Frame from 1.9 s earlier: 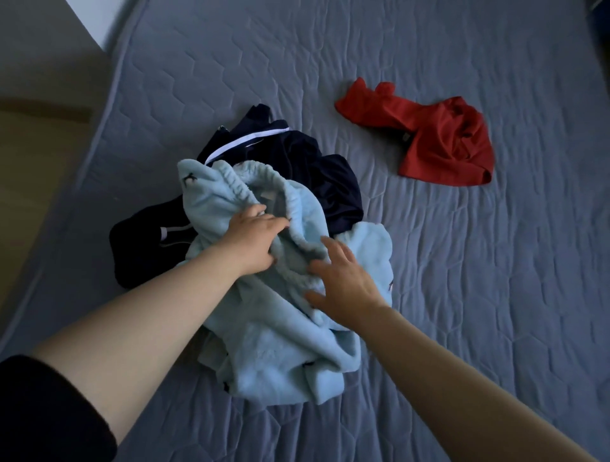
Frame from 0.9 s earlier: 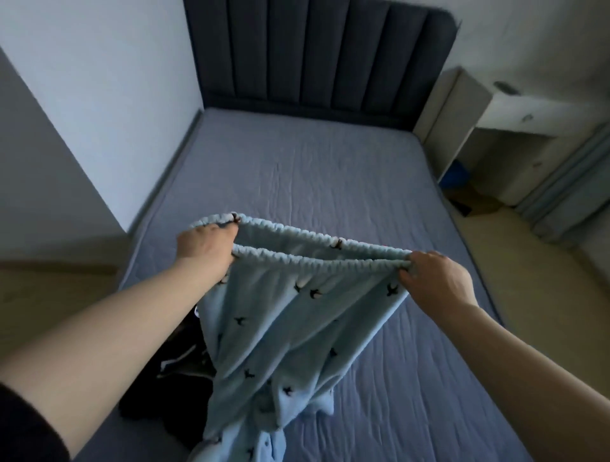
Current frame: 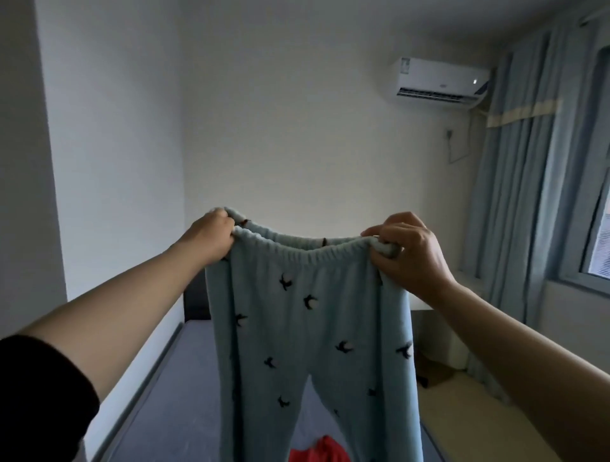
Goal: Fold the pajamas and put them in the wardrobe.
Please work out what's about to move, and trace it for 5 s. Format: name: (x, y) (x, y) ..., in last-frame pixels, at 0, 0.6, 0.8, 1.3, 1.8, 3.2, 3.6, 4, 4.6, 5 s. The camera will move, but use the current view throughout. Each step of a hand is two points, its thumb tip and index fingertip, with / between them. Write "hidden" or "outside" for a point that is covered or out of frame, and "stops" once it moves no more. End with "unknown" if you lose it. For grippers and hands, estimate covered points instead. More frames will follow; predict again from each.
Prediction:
light blue patterned pajama pants: (311, 343) (297, 377) (310, 367) (321, 362) (338, 342) (478, 388) (508, 402) (518, 407) (494, 410) (437, 392)
left hand: (230, 228)/(227, 226) (211, 264)/(211, 265) (208, 261)/(199, 265) (217, 240)/(203, 254) (232, 222)/(236, 237) (419, 222)/(412, 240) (465, 252)/(456, 255) (478, 270)/(474, 272) (474, 274)/(456, 272) (375, 246)/(380, 246)
right hand: (373, 249)/(375, 252) (372, 307)/(395, 303) (394, 285)/(418, 284) (412, 264)/(421, 264) (441, 236)/(449, 236) (535, 247)/(535, 244) (531, 273)/(500, 251) (485, 292)/(495, 272) (468, 253)/(482, 267) (468, 279)/(496, 277)

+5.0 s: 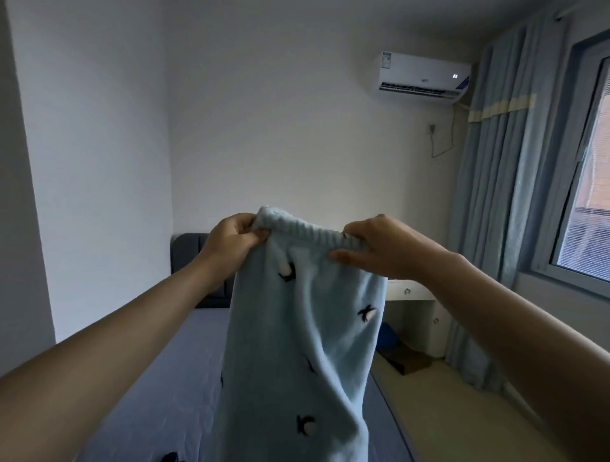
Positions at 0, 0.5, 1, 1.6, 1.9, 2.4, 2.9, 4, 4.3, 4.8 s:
light blue patterned pajama pants: (300, 343) (300, 329) (299, 344) (291, 360) (281, 359) (260, 378) (254, 385) (401, 459) outside outside
left hand: (267, 228)/(273, 228) (269, 217)/(279, 216) (263, 234)/(260, 229) (274, 267)/(267, 259) (292, 271)/(284, 249) (280, 260)/(266, 257) (263, 248)/(245, 249) (356, 298)/(334, 306) (364, 323)/(348, 337) (254, 453)/outside
right hand: (328, 253)/(359, 253) (336, 224)/(347, 194) (329, 245)/(357, 230) (308, 267)/(316, 248) (309, 259)/(318, 247) (330, 338)/(334, 349) (318, 381)/(318, 403) (529, 434)/outside (540, 417)/(548, 443) outside

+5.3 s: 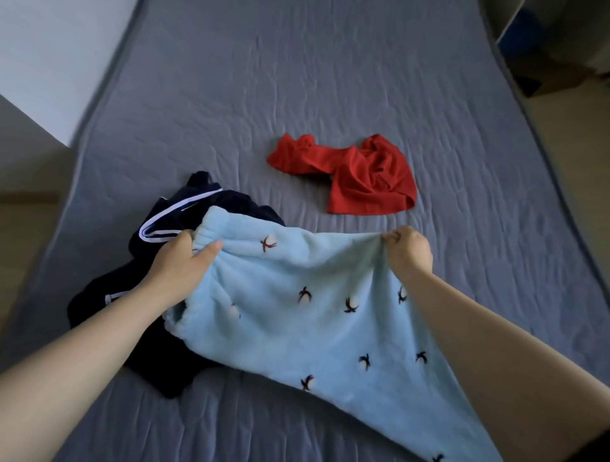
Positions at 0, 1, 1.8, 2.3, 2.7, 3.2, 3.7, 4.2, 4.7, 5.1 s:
light blue patterned pajama pants: (334, 319) (380, 359) (497, 423) (508, 431) (525, 435) (481, 430) (507, 431) (502, 416) (530, 442) outside
left hand: (217, 239)/(206, 248) (360, 336)/(355, 326) outside/(579, 442) outside/(543, 451) outside/(605, 419) outside (548, 441)/(544, 429) (550, 429)/(539, 383) (576, 431)/(554, 400) outside
right hand: (391, 232)/(393, 242) (461, 370)/(460, 374) outside outside outside outside outside outside outside outside

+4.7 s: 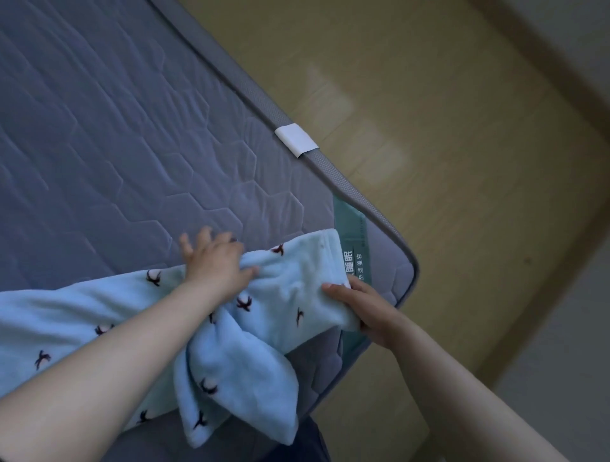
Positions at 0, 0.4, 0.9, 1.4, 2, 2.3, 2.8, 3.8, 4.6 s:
light blue patterned pajama pants: (172, 338) (219, 324) (238, 320) (194, 336) (84, 381) (77, 374) (168, 316) (185, 323) (149, 330)
left hand: (259, 265)/(243, 248) (307, 234)/(301, 238) (306, 222)/(306, 223) (266, 254)/(266, 239) (202, 361)/(187, 367) (233, 277)/(237, 292) (284, 242)/(291, 232) (272, 243)/(264, 234) (250, 260)/(245, 240)
right hand: (322, 289)/(317, 283) (332, 313)/(335, 303) (341, 316)/(359, 319) (342, 315)/(347, 308) (263, 397)/(261, 371) (310, 323)/(306, 322) (308, 300)/(327, 288) (341, 264)/(351, 237) (329, 255)/(344, 255)

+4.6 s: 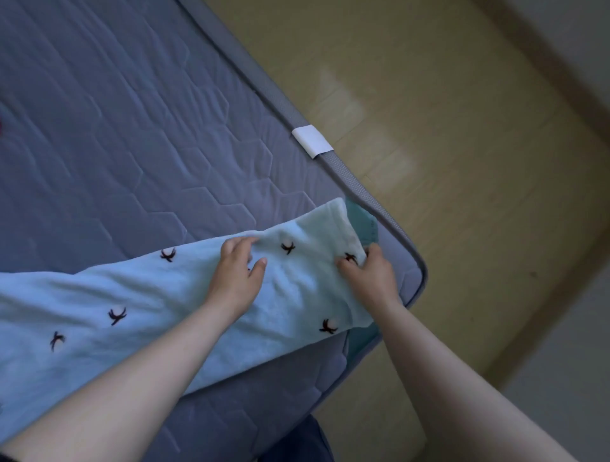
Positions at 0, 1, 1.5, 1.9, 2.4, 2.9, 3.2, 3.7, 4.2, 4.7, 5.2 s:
light blue patterned pajama pants: (162, 319) outside outside outside outside outside outside outside (87, 359) (118, 345) (112, 348)
left hand: (262, 256)/(257, 236) outside outside outside outside outside outside outside outside (24, 374)/outside outside
right hand: (340, 255)/(354, 257) outside outside outside outside outside/(16, 352) outside/(61, 348) outside (189, 298)/(214, 254) (132, 381)/(138, 340) (146, 413)/(152, 409)

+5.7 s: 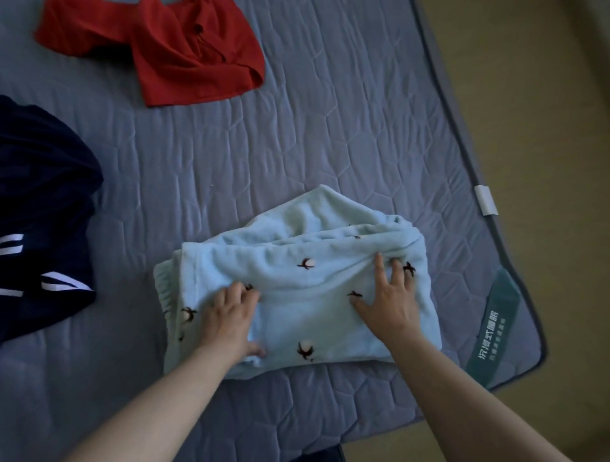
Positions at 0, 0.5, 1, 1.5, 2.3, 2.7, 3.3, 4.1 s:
light blue patterned pajama pants: (305, 291) (303, 288) (310, 283) (314, 279) (328, 277) (316, 284) (302, 295) (205, 308)
left hand: (269, 349)/(259, 295) (341, 287)/(335, 247) (375, 237)/(366, 230) (367, 221)/(362, 223) (408, 196)/(402, 205) (378, 254)/(368, 250) (260, 271)/(264, 273) (114, 325)/(119, 355)
right hand: (352, 293)/(382, 255) (394, 257)/(387, 229) (415, 241)/(409, 220) (428, 214)/(428, 220) (426, 265)/(426, 289) (408, 280)/(412, 280) (364, 278)/(378, 272) (148, 340)/(170, 306)

